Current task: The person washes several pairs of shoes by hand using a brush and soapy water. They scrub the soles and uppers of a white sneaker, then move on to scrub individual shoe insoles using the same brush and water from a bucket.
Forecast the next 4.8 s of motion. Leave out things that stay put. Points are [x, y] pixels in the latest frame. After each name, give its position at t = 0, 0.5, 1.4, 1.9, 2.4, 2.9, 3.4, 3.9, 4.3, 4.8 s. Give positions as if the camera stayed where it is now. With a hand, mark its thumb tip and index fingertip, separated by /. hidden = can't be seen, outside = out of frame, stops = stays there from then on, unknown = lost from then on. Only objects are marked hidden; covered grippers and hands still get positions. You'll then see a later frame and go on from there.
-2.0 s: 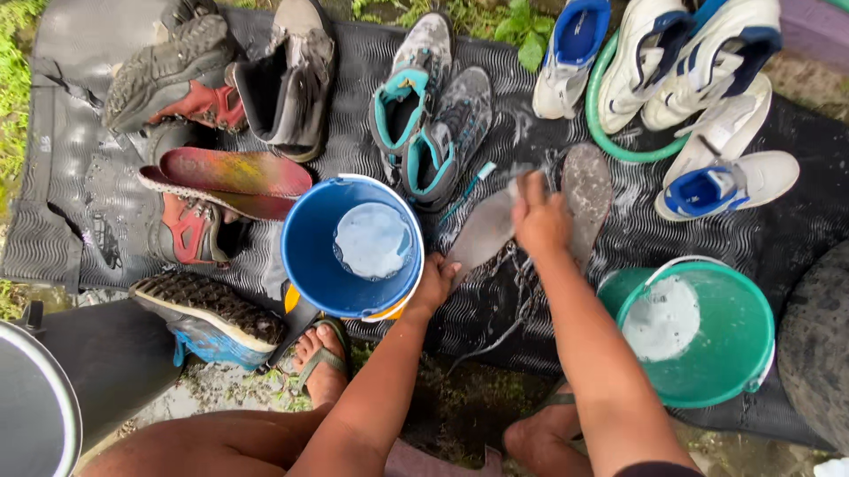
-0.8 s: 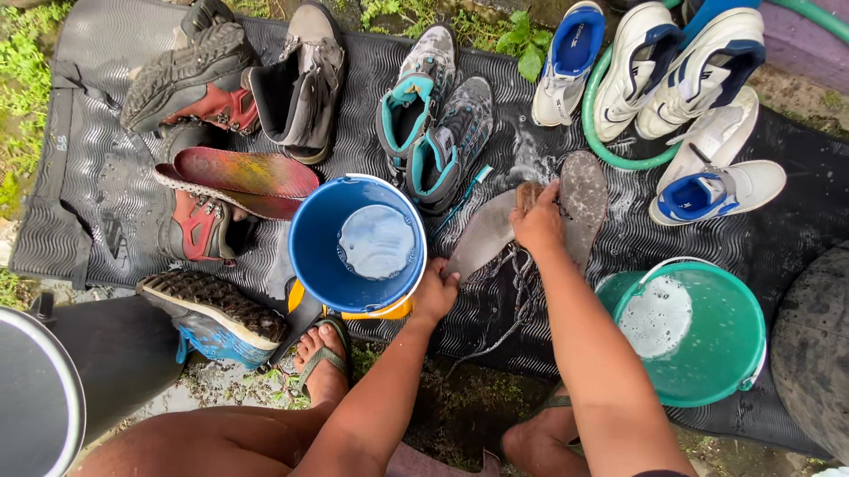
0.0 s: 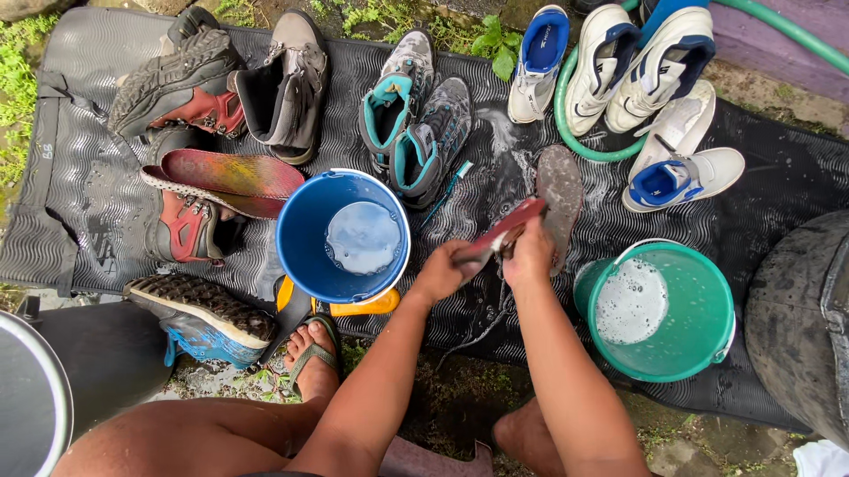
grey insole with red underside: [499, 233] [452, 247] [454, 236] [503, 239] [461, 244] [460, 252] [466, 240] [454, 261] [455, 257] [452, 265]
wooden scrub brush: [511, 240] [485, 205] [544, 225] [623, 317] [443, 268] [492, 204] [441, 261] [477, 217] [489, 222] [479, 212]
left hand: [479, 266]/[474, 246] [447, 284]/[433, 268] [472, 280]/[451, 260] [480, 256]/[480, 246] [440, 273]/[427, 259] [441, 270]/[427, 259] [442, 271]/[425, 262] [441, 275]/[419, 262] [440, 271]/[424, 259] [443, 267]/[436, 262]
right hand: [533, 206]/[521, 215] [476, 218]/[479, 192] [550, 206]/[549, 186] [613, 305]/[613, 293] [443, 291]/[432, 266] [487, 217]/[491, 193] [435, 277]/[432, 247] [473, 227]/[475, 195] [482, 232]/[491, 206] [471, 206]/[496, 189]

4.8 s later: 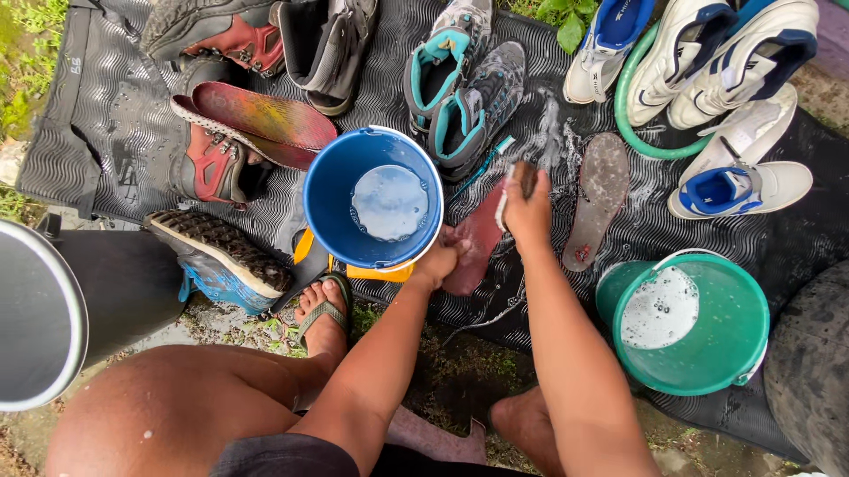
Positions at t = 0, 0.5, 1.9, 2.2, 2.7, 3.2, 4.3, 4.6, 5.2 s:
grey insole with red underside: [476, 241] [540, 290] [481, 228] [475, 235] [480, 215] [471, 208] stops
grey insole with red underside: [597, 199] [597, 199] [597, 199] [603, 175] [587, 201] [507, 222] [503, 226] [503, 224] [503, 217]
wooden scrub brush: [517, 191] [536, 236] [462, 250] [580, 188] [590, 219] [472, 244] [463, 271] [494, 236] [464, 243]
left hand: [467, 242]/[460, 236] [537, 275]/[525, 238] [452, 264]/[440, 256] [461, 269]/[445, 259] [501, 246]/[478, 225] [459, 253]/[453, 254] [455, 248]/[454, 254] [436, 234]/[452, 257] [448, 225]/[437, 234]
right hand: [510, 184]/[539, 169] [528, 251]/[530, 207] [455, 271]/[457, 236] [562, 193]/[607, 181] [583, 209]/[612, 211] [469, 261]/[474, 224] [457, 292]/[470, 257] [475, 238]/[504, 218] [456, 262]/[474, 229]

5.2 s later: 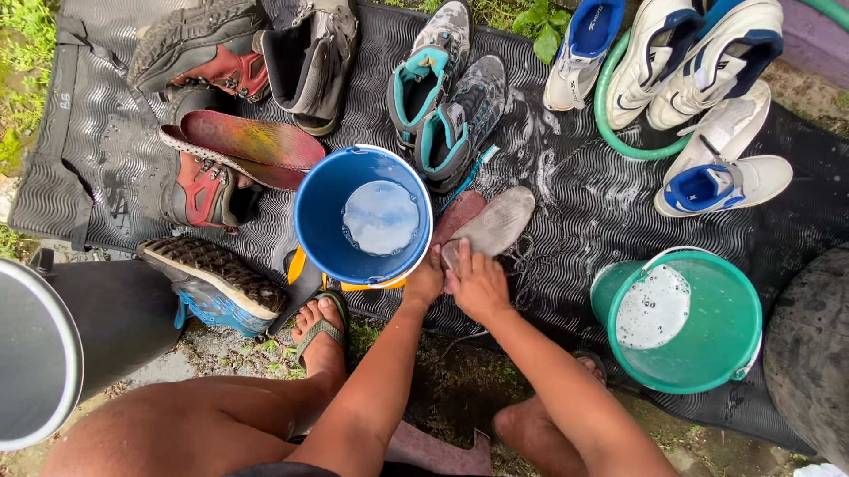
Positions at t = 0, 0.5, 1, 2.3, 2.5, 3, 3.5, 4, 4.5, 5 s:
grey insole with red underside: [491, 227] [496, 226] [498, 227] [488, 235] [471, 245] [457, 241] stops
wooden scrub brush: [455, 254] [477, 251] [511, 253] [451, 256] [518, 211] [547, 233] [548, 252] [536, 227] [549, 209] [580, 222]
bunch of grey shoelaces: [520, 258] [520, 258] [520, 258] [520, 258] [520, 258] [520, 258] [522, 266] [471, 263] [470, 265] [535, 236]
left hand: [438, 237]/[428, 247] [451, 251]/[439, 272] [471, 257]/[462, 253] [441, 257]/[436, 257] [445, 255]/[443, 256] [429, 252]/[421, 251] [531, 265]/[527, 255] [431, 271]/[439, 266] [427, 271]/[436, 264] [516, 264]/[494, 214]
right hand: [447, 274]/[464, 240] [468, 272]/[478, 235] [498, 258]/[525, 236] [443, 273]/[459, 239] [504, 219]/[533, 197] [534, 242]/[564, 215] [553, 237]/[555, 223] [521, 231]/[537, 220] [533, 213]/[559, 197] [570, 214]/[596, 205]

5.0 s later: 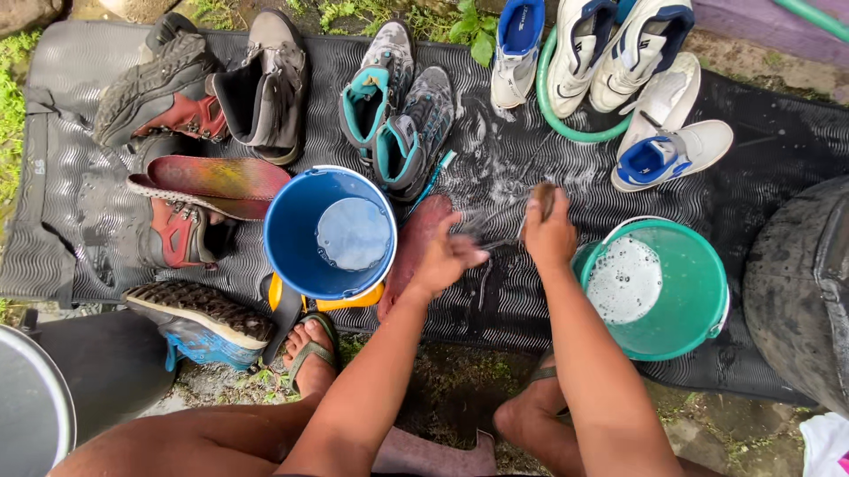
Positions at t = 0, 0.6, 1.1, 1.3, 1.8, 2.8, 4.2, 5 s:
grey insole with red underside: hidden hidden hidden hidden hidden [441, 245] [453, 207] hidden
grey insole with red underside: [415, 245] [415, 245] [415, 245] [415, 245] [435, 252] [458, 260] [472, 211] [452, 231]
wooden scrub brush: [539, 208] [448, 266] [478, 233] [519, 204] [536, 217] stops
blue bucket: [329, 235] [329, 235] [329, 235] [329, 235] [343, 230] [504, 200] hidden outside
bunch of grey shoelaces: [488, 225] [476, 238] [451, 278] [472, 261] [487, 253] stops
left hand: [488, 259]/[462, 213] [431, 292]/[432, 290] [433, 290]/[436, 289] [452, 295]/[459, 270] [409, 284]/[397, 278] [455, 257]/[443, 249] [455, 244]/[449, 233] [512, 97]/[525, 52]
right hand: [531, 203]/[556, 191] [448, 282]/[439, 255] [465, 244]/[473, 228] [509, 216]/[522, 192] [397, 242]/[401, 229] [553, 243]/[555, 255] unknown

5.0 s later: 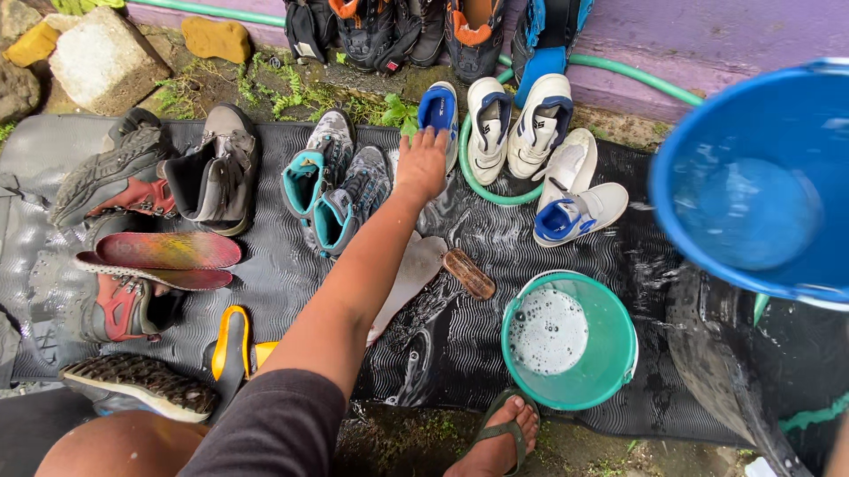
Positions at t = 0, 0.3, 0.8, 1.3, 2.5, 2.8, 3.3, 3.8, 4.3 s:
blue bucket: [763, 186] [582, 138] [605, 106] [586, 128] [458, 188] [432, 193] stops
white sneaker with blue lining and gum sole: [438, 119] [449, 121] [444, 155] [444, 155] [352, 319] [301, 354] [279, 417] outside [277, 441]
white sneaker with navy lining and sole: [487, 130] [487, 130] [482, 128] [479, 209] [385, 231] [365, 224] [352, 273] hidden hidden
left hand: [437, 171]/[445, 134] [460, 154]/[472, 133] [478, 149]/[478, 143] [475, 233]/[468, 206] [367, 267]/[386, 273] [381, 260]/[397, 256] [374, 262]/[378, 262] [353, 308]/[334, 280] [384, 337]/[356, 262]
right hand: [554, 371]/[569, 375] [646, 165]/[666, 175] [640, 140]/[656, 142] [625, 162]/[638, 168] [500, 200]/[519, 202] [377, 304]/[390, 247] [368, 309]/[422, 253] [396, 334]/[378, 292] [422, 274]/[407, 274]

